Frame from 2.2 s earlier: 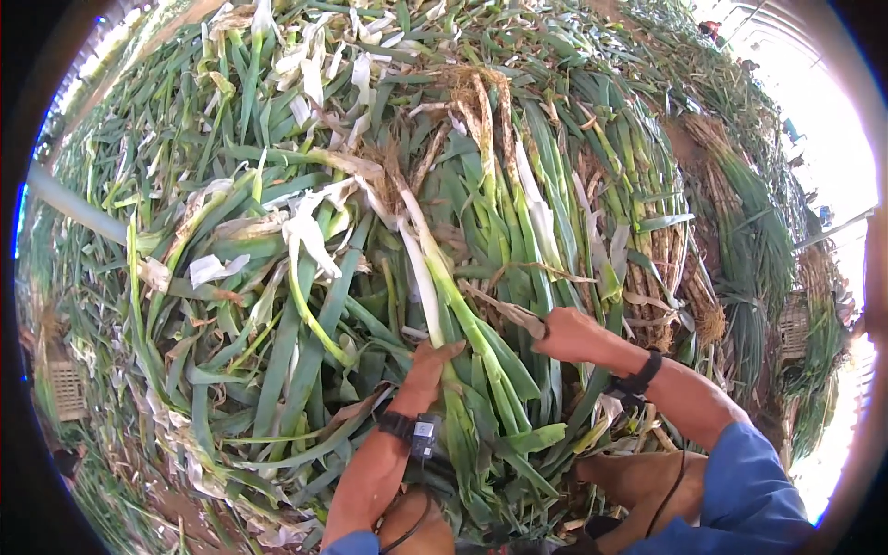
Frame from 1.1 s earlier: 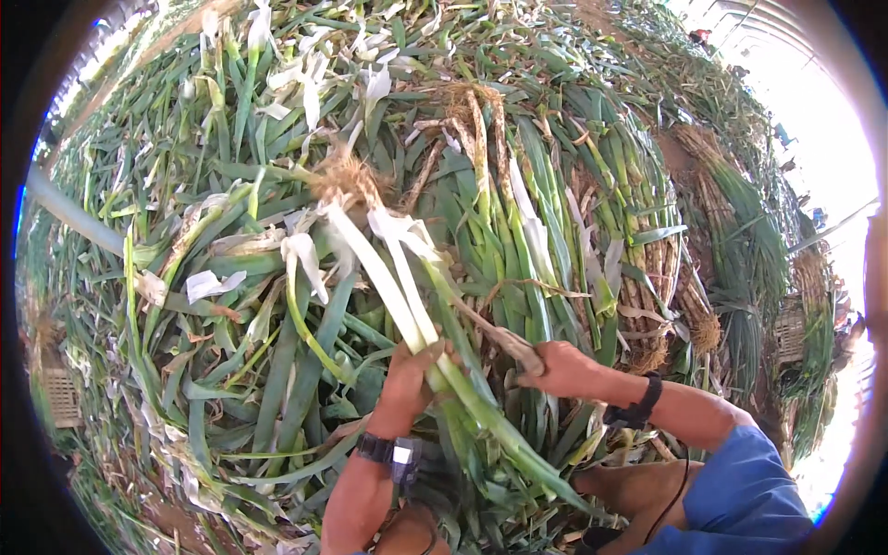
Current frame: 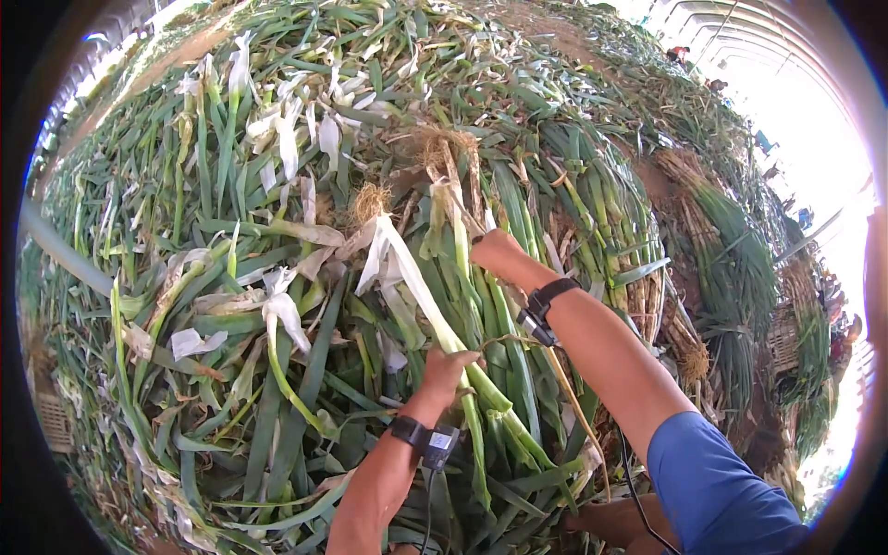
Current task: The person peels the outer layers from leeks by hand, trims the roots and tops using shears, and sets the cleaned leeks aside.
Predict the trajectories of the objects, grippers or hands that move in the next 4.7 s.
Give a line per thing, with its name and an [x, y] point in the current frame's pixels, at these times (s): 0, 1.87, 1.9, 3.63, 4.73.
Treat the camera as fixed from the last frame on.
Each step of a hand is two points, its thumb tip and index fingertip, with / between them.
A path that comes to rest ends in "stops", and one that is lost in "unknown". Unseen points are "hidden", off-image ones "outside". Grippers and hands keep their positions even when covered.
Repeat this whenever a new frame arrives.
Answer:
cloth-wrapped trimming shears: [472, 226] [494, 368] [484, 362] [480, 335] [404, 302]
bunch of leeks: [450, 344] [393, 395] [396, 395] [451, 405] [444, 430]
single leek: [462, 295] [462, 295] [462, 295] [431, 326] [432, 372]
left hand: [472, 356]/[471, 352] [397, 397]/[403, 371] [399, 401]/[406, 373] [476, 421]/[483, 420] [474, 467]/[478, 455]
right hand: [474, 257]/[480, 258] [503, 417]/[523, 398] [496, 414]/[515, 395] [494, 371]/[514, 365] [410, 329]/[430, 324]

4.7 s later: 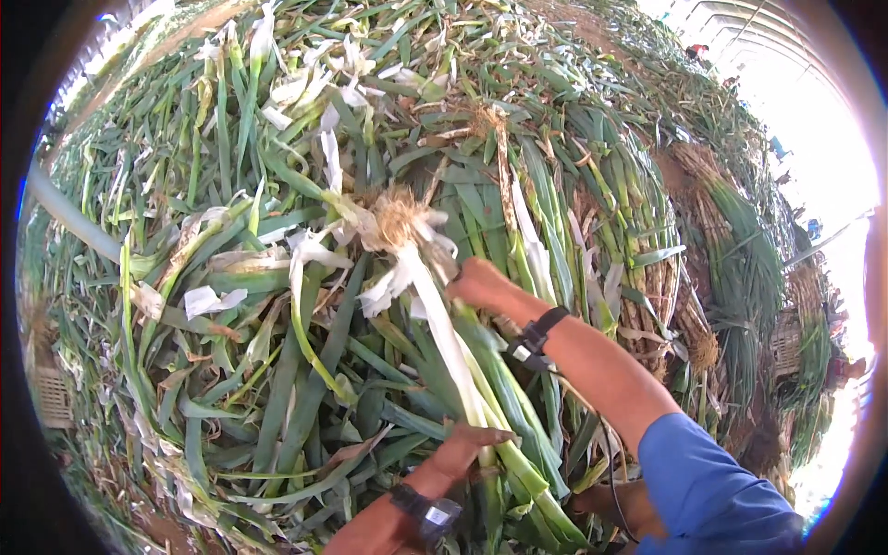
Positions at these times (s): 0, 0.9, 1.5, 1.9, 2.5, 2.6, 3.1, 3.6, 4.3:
cloth-wrapped trimming shears: [441, 264] [568, 303] [508, 225] [476, 315] [512, 376] [512, 333] [606, 371] [648, 439] [651, 444]
bunch of leeks: [475, 395] [438, 351] [448, 367] [440, 348] [422, 361] [438, 352] [518, 372] [607, 505] [589, 536]
single leek: [519, 257] [519, 257] [524, 258] [435, 296] hidden hidden hidden hidden hidden
left hand: [503, 436]/[506, 424] [448, 367]/[466, 357] [470, 385]/[475, 375] [466, 353]/[467, 355] [442, 382]/[450, 363] [453, 394]/[467, 379] [519, 419]/[517, 388] [609, 548]/[605, 489] outside/[601, 520]
right hand: [446, 291]/[465, 288] [573, 332]/[590, 328] [514, 253]/[524, 251] [481, 360]/[496, 337] [531, 396]/[549, 386] [521, 363]/[538, 361] [621, 407]/[626, 392] [659, 457]/[665, 445] [647, 467]/[665, 449]

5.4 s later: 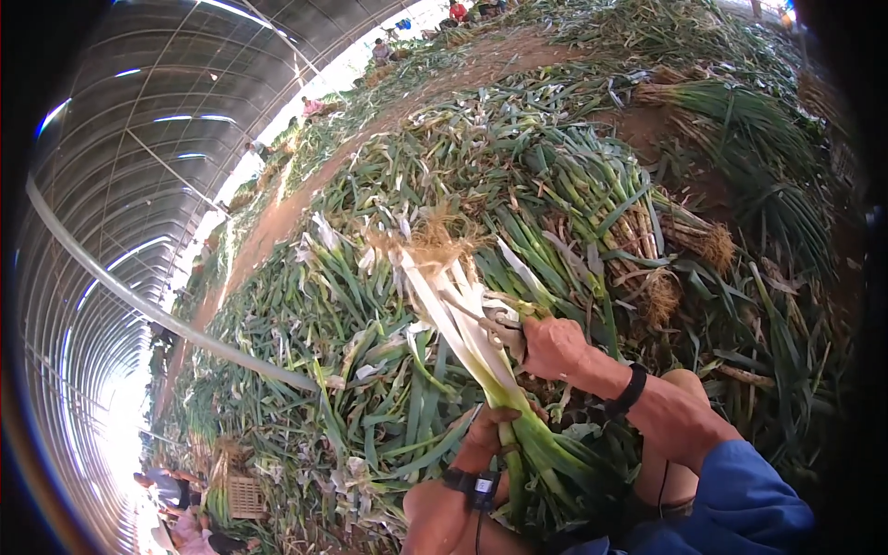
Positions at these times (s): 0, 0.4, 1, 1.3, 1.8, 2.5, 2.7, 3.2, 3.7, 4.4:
cloth-wrapped trimming shears: [502, 333] [523, 350] [498, 332] [502, 333] [494, 335] hidden hidden hidden hidden hidden
bunch of leeks: [502, 391] [470, 391] [480, 406] [475, 403] [474, 408] [500, 364] [482, 335] [325, 201] [333, 269] [488, 352]
left hand: [513, 414]/[528, 396] [470, 409]/[489, 384] [480, 428]/[500, 401] [473, 423]/[494, 398] [474, 427]/[494, 398] [538, 396]/[543, 367] [536, 426]/[539, 382] [452, 424]/[452, 420] [343, 441]/[316, 425] [319, 430]/[309, 421]
right hand: [527, 347]/[539, 339] [547, 357]/[559, 353] [529, 352]/[535, 347] [532, 356]/[539, 349] [525, 347]/[532, 342] [480, 381]/[476, 349] [453, 345]/[436, 313] [269, 205]/[271, 158] [341, 303]/[315, 263] [510, 373]/[473, 348]

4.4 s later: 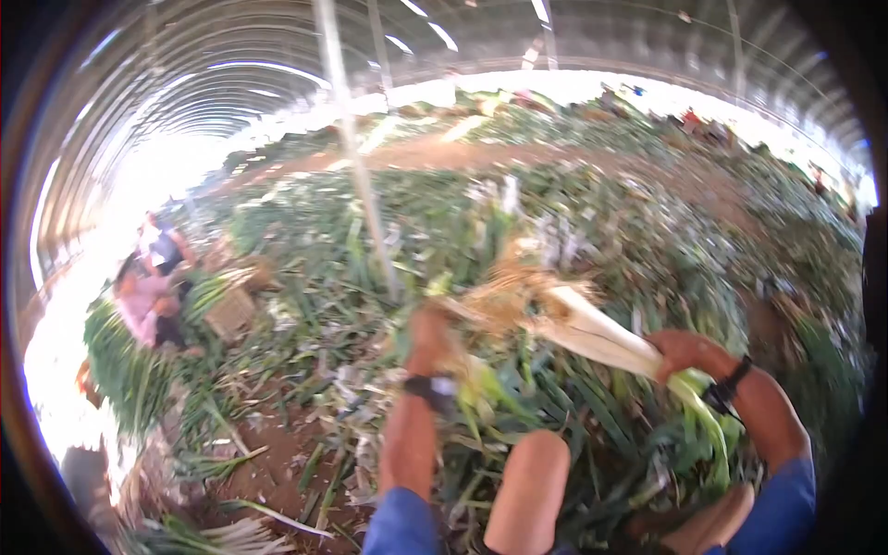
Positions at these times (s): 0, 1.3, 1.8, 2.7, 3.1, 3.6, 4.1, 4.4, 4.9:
bunch of leeks: [656, 364] [663, 372] [671, 388] [668, 398] [671, 408] [682, 405] [681, 409] [677, 410] [672, 404]
left hand: [444, 326]/[438, 312] [576, 335]/[568, 316] [581, 355]/[575, 346] [572, 350]/[572, 330] [551, 350]/[553, 343] [603, 351]/[598, 325] [608, 374]/[618, 350] [577, 356]/[579, 342] [595, 360]/[586, 332]
right hand: [663, 385]/[643, 356] [665, 389]/[666, 362] [676, 404]/[674, 379] [675, 411]/[680, 392] [679, 420]/[684, 400] [684, 430]/[681, 391] [684, 433]/[675, 404] [684, 433]/[677, 405] [678, 427]/[670, 399]

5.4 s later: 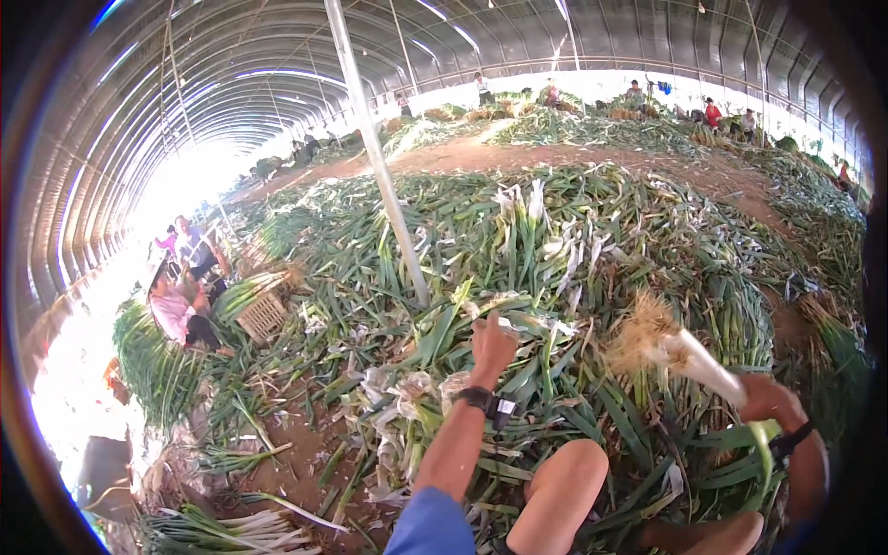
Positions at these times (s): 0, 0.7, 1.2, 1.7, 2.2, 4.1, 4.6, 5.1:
bunch of leeks: [728, 388] [752, 388] [672, 435] [672, 432] [668, 434] [680, 513] hidden hidden
left hand: [499, 343]/[490, 330] [694, 434]/[703, 427] [653, 465]/[657, 473] [645, 463]/[645, 473] [653, 490]/[656, 487] [735, 465]/[742, 432] unknown
right hand: [730, 417]/[725, 386] [736, 390]/[732, 381] [664, 464]/[656, 464] [657, 479]/[653, 479] [657, 488]/[652, 481] [687, 549]/[701, 533] unknown

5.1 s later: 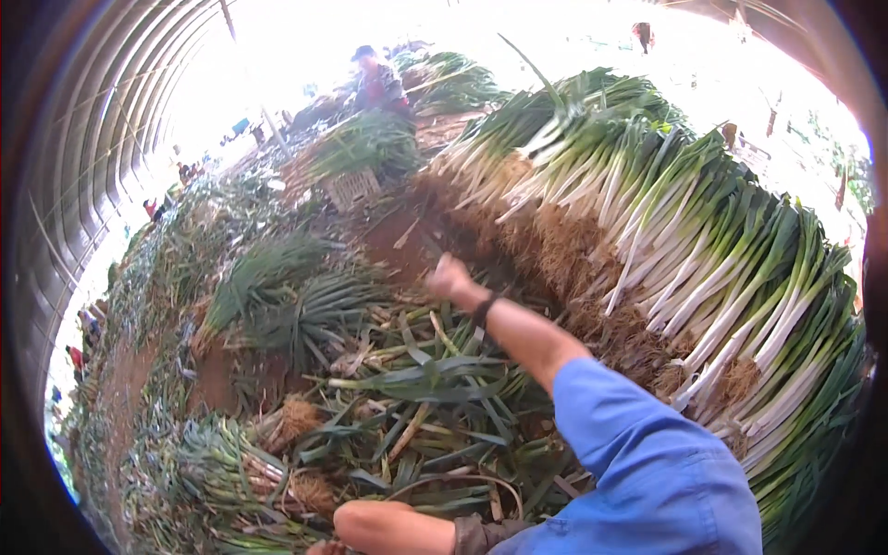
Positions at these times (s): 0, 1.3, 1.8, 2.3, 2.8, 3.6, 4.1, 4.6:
cloth-wrapped trimming shears: hidden [344, 546] [317, 514] [318, 525] [302, 493] [285, 466] [281, 468] [293, 491]
handful of loose leek leaves: hidden hidden hidden hidden [341, 548] [350, 508] outside hidden
left hand: [341, 551]/[332, 541] outside outside [414, 522]/[382, 525] outside [408, 503]/[398, 500] outside [425, 514]/[390, 487]
right hand: [427, 276]/[435, 279] [359, 534]/[334, 533] [328, 502]/[321, 499] [330, 509]/[326, 501] [320, 487]/[314, 479] [309, 470]/[300, 458] [300, 472]/[297, 463] [314, 490]/[302, 478]

